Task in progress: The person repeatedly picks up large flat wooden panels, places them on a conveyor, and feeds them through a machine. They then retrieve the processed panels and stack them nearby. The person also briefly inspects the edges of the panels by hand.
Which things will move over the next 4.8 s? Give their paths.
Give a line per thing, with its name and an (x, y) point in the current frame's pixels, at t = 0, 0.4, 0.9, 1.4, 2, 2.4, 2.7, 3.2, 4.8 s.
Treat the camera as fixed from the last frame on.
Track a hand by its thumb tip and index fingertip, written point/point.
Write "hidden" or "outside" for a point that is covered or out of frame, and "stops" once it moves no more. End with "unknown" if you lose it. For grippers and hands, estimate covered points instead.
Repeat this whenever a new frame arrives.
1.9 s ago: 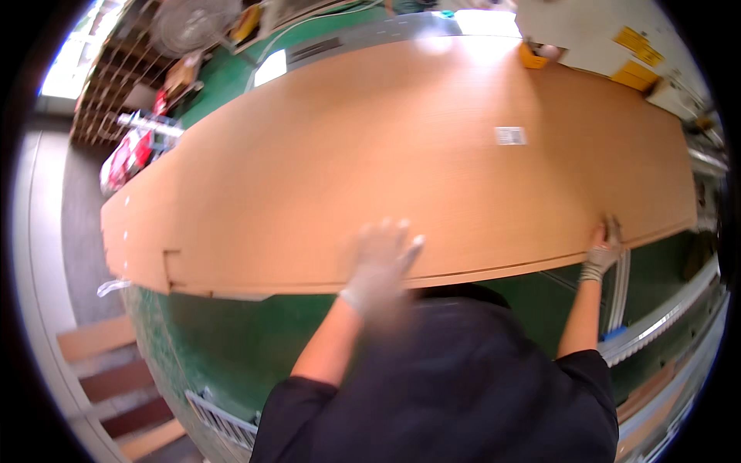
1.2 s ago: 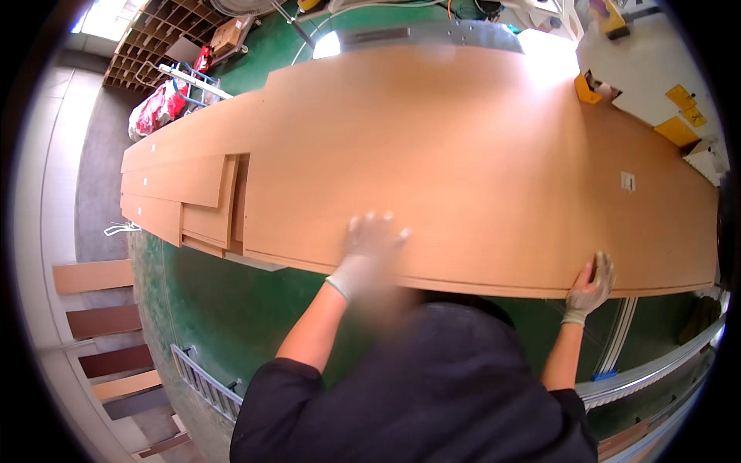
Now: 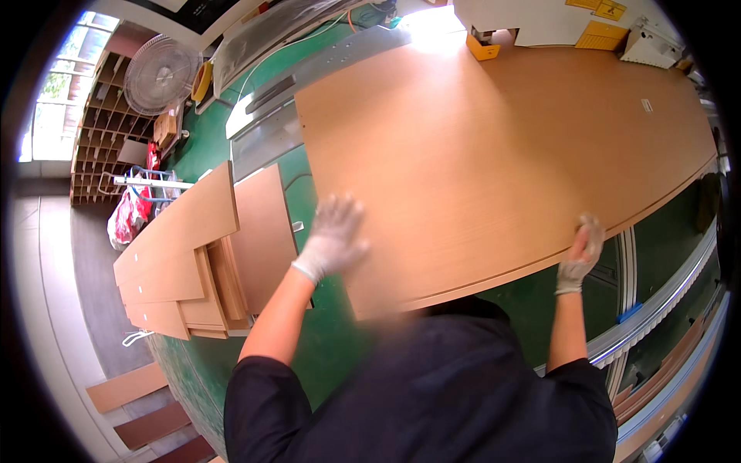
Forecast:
wide wooden panel with groove: (538, 156) (539, 122) (622, 125) (621, 99) (666, 119) stops
long narrow wooden panel: (174, 229) (174, 229) (174, 229) (174, 229) (174, 229) (174, 229) (174, 229) (188, 234) (256, 184)
left hand: (364, 243)/(358, 205) (413, 168)/(396, 139) (448, 164)/(427, 141) (451, 190)/(424, 180) (411, 233)/(400, 203) (297, 313)/(306, 309) (262, 266)/(276, 258) (226, 239)/(235, 222) (205, 229)/(214, 220)
right hand: (579, 229)/(577, 221) (582, 236)/(579, 227) (536, 244)/(544, 231) (590, 235)/(591, 228) (549, 223)/(554, 213) (422, 192)/(414, 182) (372, 185)/(382, 183) (378, 190)/(385, 191) (459, 127)/(466, 106)

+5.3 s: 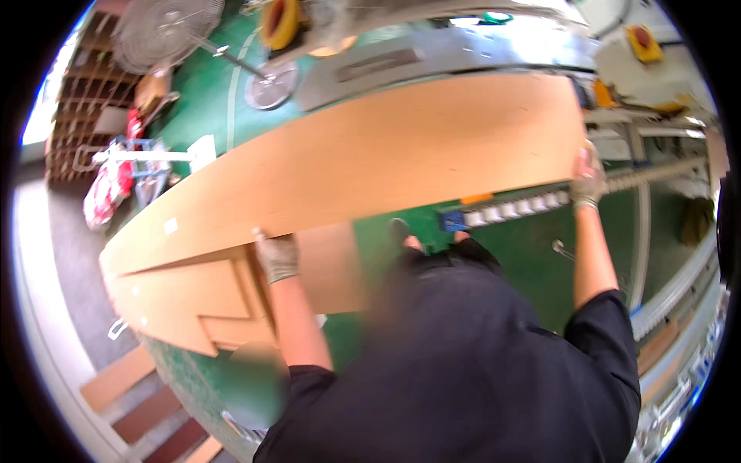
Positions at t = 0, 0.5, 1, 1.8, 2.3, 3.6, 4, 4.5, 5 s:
long narrow wooden panel: (301, 174) (327, 168) (301, 176) (310, 170) (322, 163) (324, 162) (331, 172) (351, 158) (402, 143)
left hand: (252, 226)/(264, 211) (254, 227)/(266, 210) (258, 222)/(268, 202) (247, 219)/(257, 205) (233, 221)/(241, 211) (240, 229)/(247, 215) (240, 230)/(246, 222) (247, 225)/(257, 215) (334, 205)/(347, 202)
right hand: (584, 151)/(586, 141) (584, 153)/(585, 146) (584, 150)/(584, 142) (578, 141)/(577, 142) (574, 137)/(579, 138) (579, 143)/(561, 131) (579, 148)/(563, 141) (587, 149)/(573, 149) (626, 144)/(616, 136)

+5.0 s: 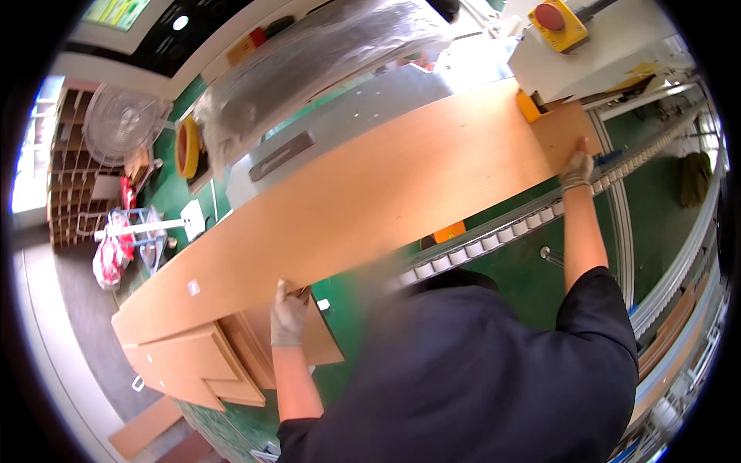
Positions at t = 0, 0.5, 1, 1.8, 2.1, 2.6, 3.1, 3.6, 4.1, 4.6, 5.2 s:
long narrow wooden panel: (318, 220) (321, 212) (371, 195) (469, 158) (495, 134) (490, 132) (500, 121) (523, 155) (565, 125) (578, 134) (587, 118)
left hand: (280, 279)/(293, 272) (312, 255)/(291, 238) (395, 226)/(374, 202) (365, 237)/(350, 216) (393, 233)/(385, 207) (319, 254)/(305, 239) (397, 217)/(380, 201) (309, 260)/(283, 247) (378, 242)/(350, 216) (400, 246)/(369, 207) (424, 243)/(417, 193)
right hand: (585, 139)/(573, 132) (566, 172)/(568, 164) (568, 178)/(578, 169) (557, 177)/(571, 167) (546, 170)/(562, 158) (525, 174)/(537, 161) (581, 101)/(588, 99) (531, 115)/(546, 112) (575, 113)/(583, 110) (565, 143)/(571, 137) (559, 153)/(563, 142)

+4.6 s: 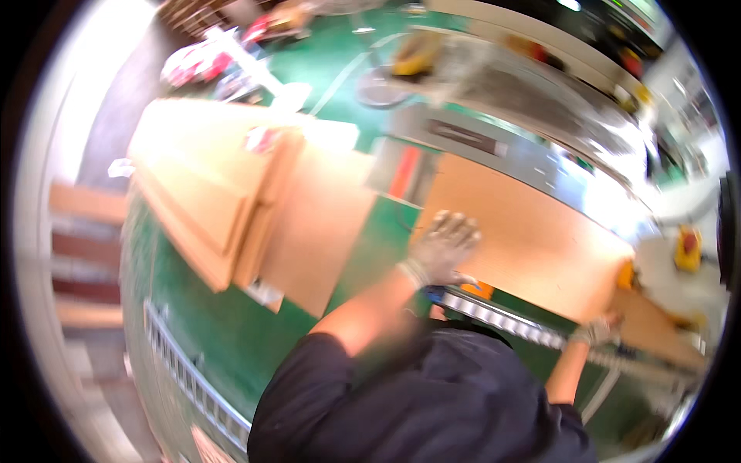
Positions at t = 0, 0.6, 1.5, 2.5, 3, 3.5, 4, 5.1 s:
long narrow wooden panel: (631, 313) (645, 308) (666, 328) hidden hidden hidden hidden hidden
shorter narrow wooden panel with two holes: (266, 300) (266, 300) (266, 300) (266, 300) (266, 300) (266, 300) (266, 300) (243, 285)
left hand: (473, 280)/(478, 233) (485, 293)/(515, 255) (466, 325)/(464, 303) (310, 363)/(313, 367) (316, 384)/(319, 386) (223, 365)/(230, 366) (255, 305)/(255, 304) (250, 310)/(255, 309)
right hand: (609, 312)/(616, 312) (609, 314)/(615, 309) (613, 321)/(620, 317) (324, 286)/(315, 272) (278, 342)/(279, 337) (270, 309)/(277, 311) (296, 299)/(304, 301) (285, 310)/(284, 310)

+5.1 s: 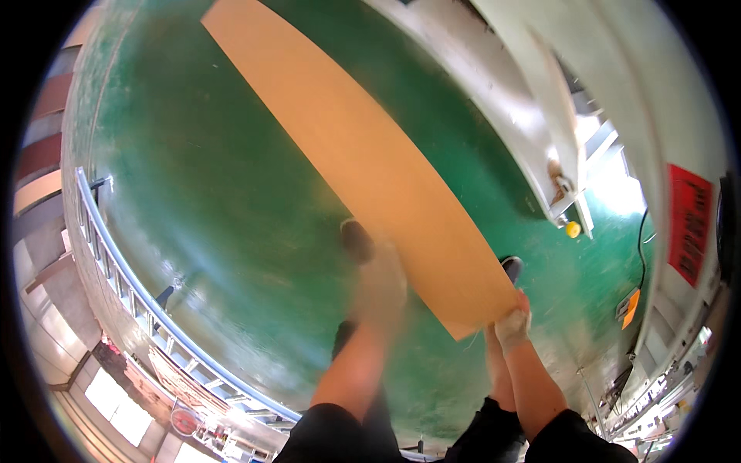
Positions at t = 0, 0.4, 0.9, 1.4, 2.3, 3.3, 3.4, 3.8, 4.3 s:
shorter narrow wooden panel with two holes: (365, 168) (383, 261) hidden hidden hidden hidden hidden hidden hidden
left hand: (386, 249)/(389, 240) (424, 263)/(445, 260) (460, 400)/(506, 441) unknown
right hand: (517, 293)/(504, 287) (594, 392)/(583, 382) outside (563, 436)/(564, 416) outside/(624, 452) unknown

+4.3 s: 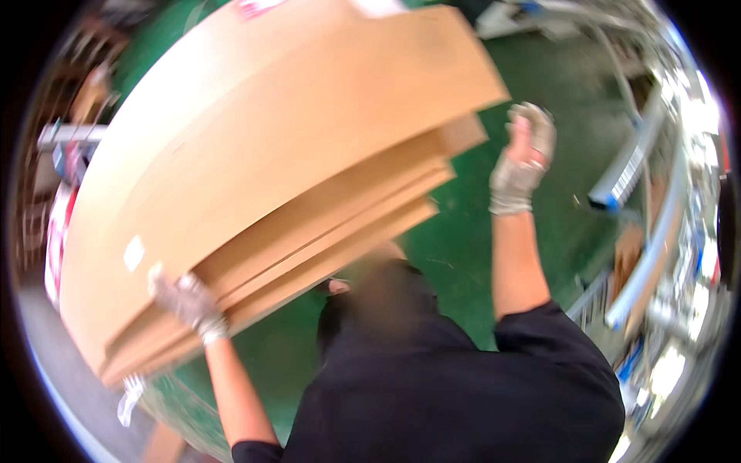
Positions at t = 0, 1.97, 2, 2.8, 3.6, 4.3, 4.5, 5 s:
shorter narrow wooden panel with two holes: (168, 214) (162, 191) (158, 199) (99, 305) (161, 237) (207, 232) (167, 240) (165, 241)
left hand: (183, 272)/(157, 264) (119, 346)/(111, 339) (118, 346)/(110, 339) (121, 341)/(111, 333) (139, 317)/(118, 302) stops
right hand: (524, 119)/(526, 108) (163, 230)/(170, 197) (158, 237)/(164, 205) (142, 286)/(136, 270) (231, 256)/(240, 202) unknown

